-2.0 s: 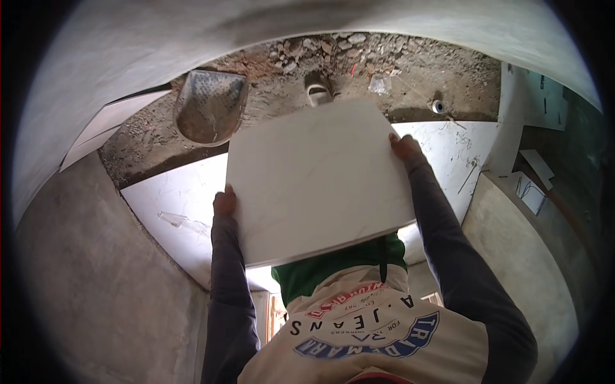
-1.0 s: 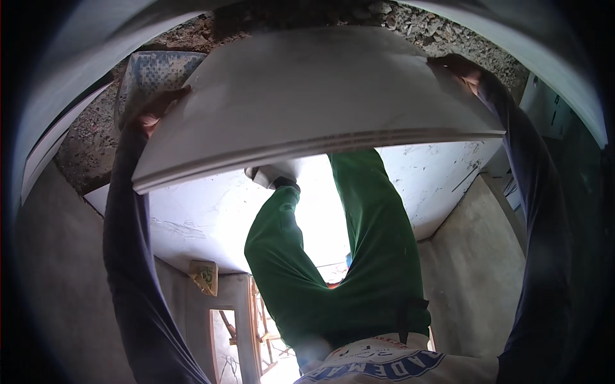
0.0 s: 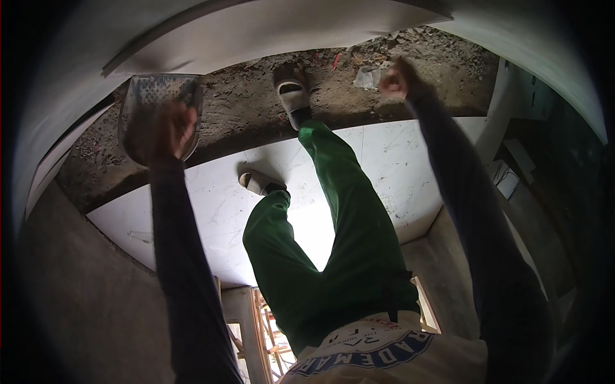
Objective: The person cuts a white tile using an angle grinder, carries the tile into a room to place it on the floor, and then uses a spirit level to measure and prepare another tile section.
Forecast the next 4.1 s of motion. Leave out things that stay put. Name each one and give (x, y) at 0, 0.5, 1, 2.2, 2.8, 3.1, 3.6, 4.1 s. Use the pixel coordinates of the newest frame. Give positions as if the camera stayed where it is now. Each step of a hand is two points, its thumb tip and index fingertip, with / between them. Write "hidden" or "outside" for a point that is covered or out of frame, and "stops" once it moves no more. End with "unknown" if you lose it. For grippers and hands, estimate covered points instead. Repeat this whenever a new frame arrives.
left hand: (172, 105)/(182, 107) (236, 253)/(240, 253) (209, 259)/(206, 245) (401, 262)/(398, 258) (396, 303)/(394, 299) (372, 306)/(370, 303) (375, 291)/(377, 287) (366, 302)/(366, 302)
right hand: (391, 58)/(386, 68) (356, 232)/(351, 234) (322, 286)/(319, 289) (313, 303)/(310, 302) (327, 292)/(324, 289) (316, 286)/(313, 283) (319, 326)/(319, 324) (325, 309)/(323, 308)

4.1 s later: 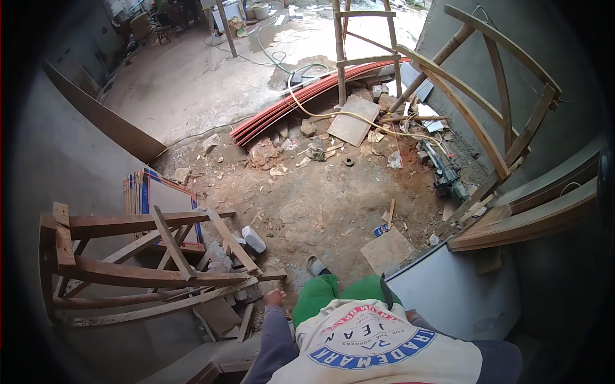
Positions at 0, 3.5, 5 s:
left hand: (279, 289)/(281, 289) outside (280, 9)/(279, 11)
right hand: (402, 319)/(404, 316) (299, 14)/(299, 15) (297, 11)/(298, 12)

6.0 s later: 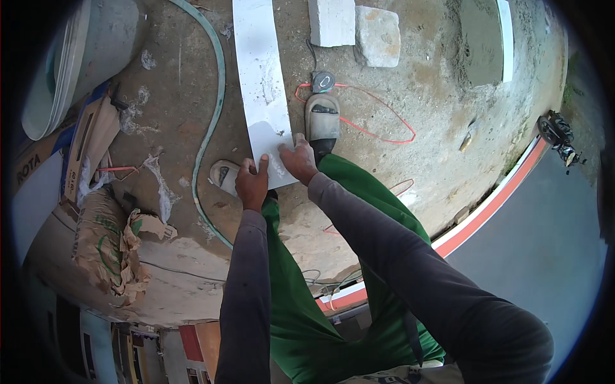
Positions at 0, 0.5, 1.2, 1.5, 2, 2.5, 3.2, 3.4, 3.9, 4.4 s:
long white cut tile strip: (261, 86) (277, 154) (265, 365) outside (87, 338) (75, 351) hidden hidden hidden hidden
gray tape measure: (323, 82) (323, 82) (331, 124) (296, 131) (99, 279) hidden hidden hidden hidden hidden
left hand: (263, 161)/(254, 169) (261, 224)/(265, 226) (307, 353)/(309, 337) outside/(268, 370) (123, 353)/(140, 343) (98, 360)/(105, 348) (86, 361)/(99, 358) (90, 366)/(105, 363) (90, 370)/(107, 369) (91, 374)/(105, 373)
right hand: (277, 149)/(289, 143) (312, 130)/(328, 109) (324, 142)/(338, 110) (270, 178)/(288, 132) (118, 286)/(120, 265) unknown

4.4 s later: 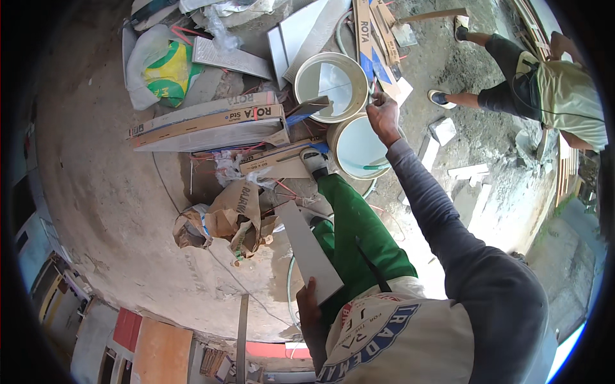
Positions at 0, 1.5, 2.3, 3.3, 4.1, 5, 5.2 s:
long white cut tile strip: (308, 251) (442, 269) (478, 268) (487, 244) (480, 230) (475, 224) (476, 224)
left hand: (312, 280)/(320, 282) (440, 280)/(432, 276) (479, 272)/(474, 268) (490, 256)/(485, 257) (482, 232)/(478, 231) (464, 175)/(465, 161) (465, 176)/(464, 163)
right hand: (368, 106)/(371, 97) (406, 299)/(404, 300) (440, 300)/(438, 299) (468, 247)/(465, 247) (482, 231)/(478, 231) (477, 229)/(474, 230) (478, 228)/(475, 230)

